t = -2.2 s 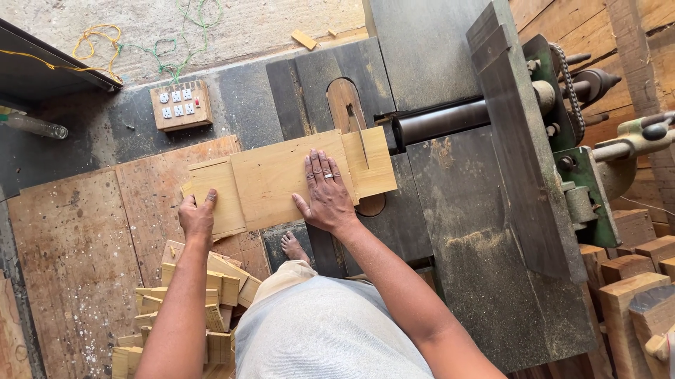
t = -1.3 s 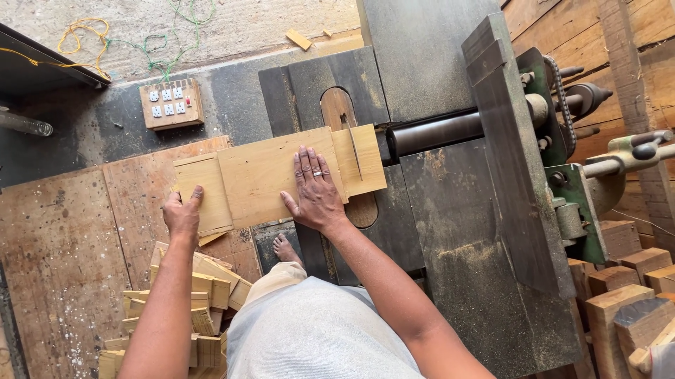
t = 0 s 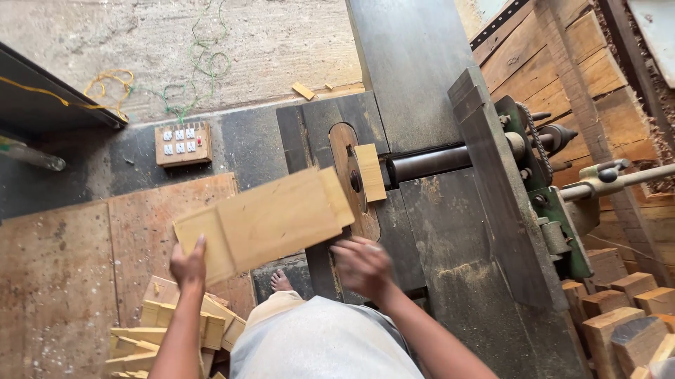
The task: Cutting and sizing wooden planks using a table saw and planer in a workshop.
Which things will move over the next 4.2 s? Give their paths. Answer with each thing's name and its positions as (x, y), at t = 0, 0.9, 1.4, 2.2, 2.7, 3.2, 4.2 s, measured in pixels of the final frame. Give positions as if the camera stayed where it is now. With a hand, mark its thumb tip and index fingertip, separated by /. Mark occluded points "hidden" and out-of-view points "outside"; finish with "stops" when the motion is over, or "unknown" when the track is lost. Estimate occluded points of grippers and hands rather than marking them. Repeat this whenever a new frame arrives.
wide wooden plank with tenon ends: (266, 222) (276, 280) (254, 291) (355, 281) (328, 290) (340, 267) (337, 249)
small rectangular wood offcut: (370, 173) (358, 128) (358, 118) stops
left hand: (202, 235)/(195, 239) (205, 299)/(200, 306) (178, 292)/(171, 295) (268, 305)/(282, 310) (258, 281)/(248, 309) (288, 272)/(254, 266) (278, 251)/(259, 253)
right hand: (342, 250)/(337, 243) (394, 114)/(405, 119) (333, 319)/(335, 258) (371, 325)/(370, 319) (348, 353)/(349, 321) (358, 294)/(351, 263) (359, 280)/(343, 243)

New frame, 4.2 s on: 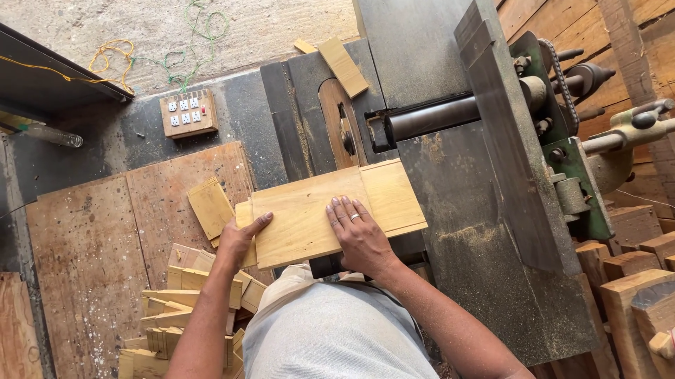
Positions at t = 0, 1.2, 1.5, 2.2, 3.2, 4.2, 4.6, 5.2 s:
wide wooden plank with tenon ends: (329, 213) (329, 208) (329, 208) (331, 256) (325, 248) (329, 214) stops
left hand: (269, 217)/(254, 220) (267, 210)/(253, 221) (268, 209)/(256, 219) (257, 250)/(257, 261) (268, 247)/(257, 258) (265, 212)/(257, 229) (264, 210)/(253, 234) (262, 206)/(254, 227)
right hand: (352, 243)/(332, 206) (351, 235)/(333, 198) (350, 235)/(332, 199) (353, 274)/(333, 251) (345, 283)/(332, 243) (350, 238)/(331, 206) (346, 238)/(331, 202) (346, 239)/(329, 198)

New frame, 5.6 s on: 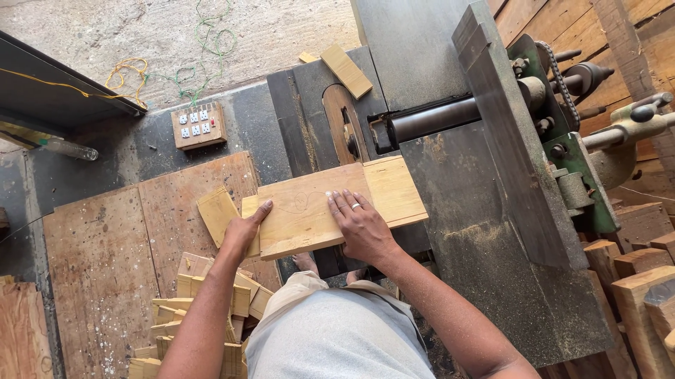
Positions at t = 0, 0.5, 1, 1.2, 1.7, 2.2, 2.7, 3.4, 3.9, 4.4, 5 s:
wide wooden plank with tenon ends: (332, 207) (332, 207) (334, 239) (328, 269) (328, 268) (331, 264) (330, 272) (318, 242) (314, 224) (313, 219) (313, 214)
thin wood strip: hidden hidden hidden hidden (395, 242) (439, 295) (439, 303) hidden hidden hidden hidden
thin wood strip: hidden hidden hidden hidden (396, 309) (403, 299) (416, 322) hidden hidden hidden hidden
left hand: (269, 206)/(260, 229) (270, 206)/(260, 230) (271, 234)/(264, 247) (272, 254)/(261, 260) (275, 252)/(263, 256) (275, 259)/(262, 268) (275, 269)/(261, 280) (263, 243)/(253, 259) (257, 224)/(245, 245) (256, 221)/(244, 240) (257, 216)/(246, 230)
right hand: (351, 235)/(333, 196) (352, 233)/(333, 196) (352, 266)/(335, 232) (375, 260)/(387, 230) (398, 248)/(399, 248) (408, 298)/(424, 301) (432, 311)/(437, 317) (311, 293)/(323, 233) (304, 271)/(318, 209) (303, 256)/(317, 205) (299, 246)/(318, 196)

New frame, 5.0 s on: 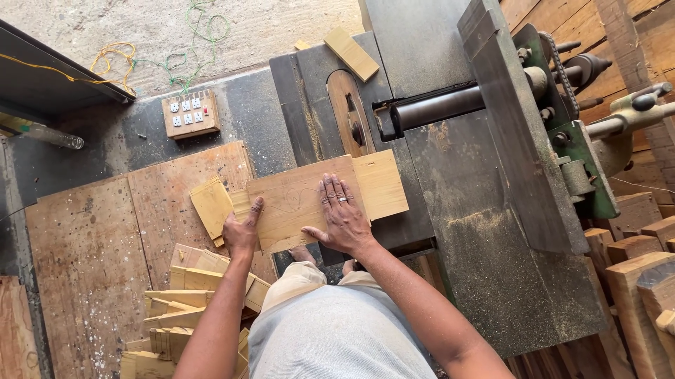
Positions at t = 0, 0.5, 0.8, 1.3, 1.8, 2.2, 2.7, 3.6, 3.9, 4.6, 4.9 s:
wide wooden plank with tenon ends: (317, 201) (317, 199) (316, 198) (311, 192) (309, 186) (309, 186) (307, 181) (305, 170) (304, 167) (302, 154) (301, 151)
left hand: (261, 202)/(248, 217) (261, 199)/(248, 212) (260, 197)/(247, 212) (257, 193)/(244, 210) (255, 188)/(242, 207) (255, 185)/(240, 201) (252, 181)/(241, 198) (250, 171)/(239, 186) (250, 167)/(240, 184) (249, 154)/(238, 171) (250, 152)/(239, 171)
right hand: (304, 231)/(324, 182) (303, 230)/(323, 179) (302, 228)/(322, 177) (298, 222)/(318, 170) (296, 217)/(316, 165) unknown

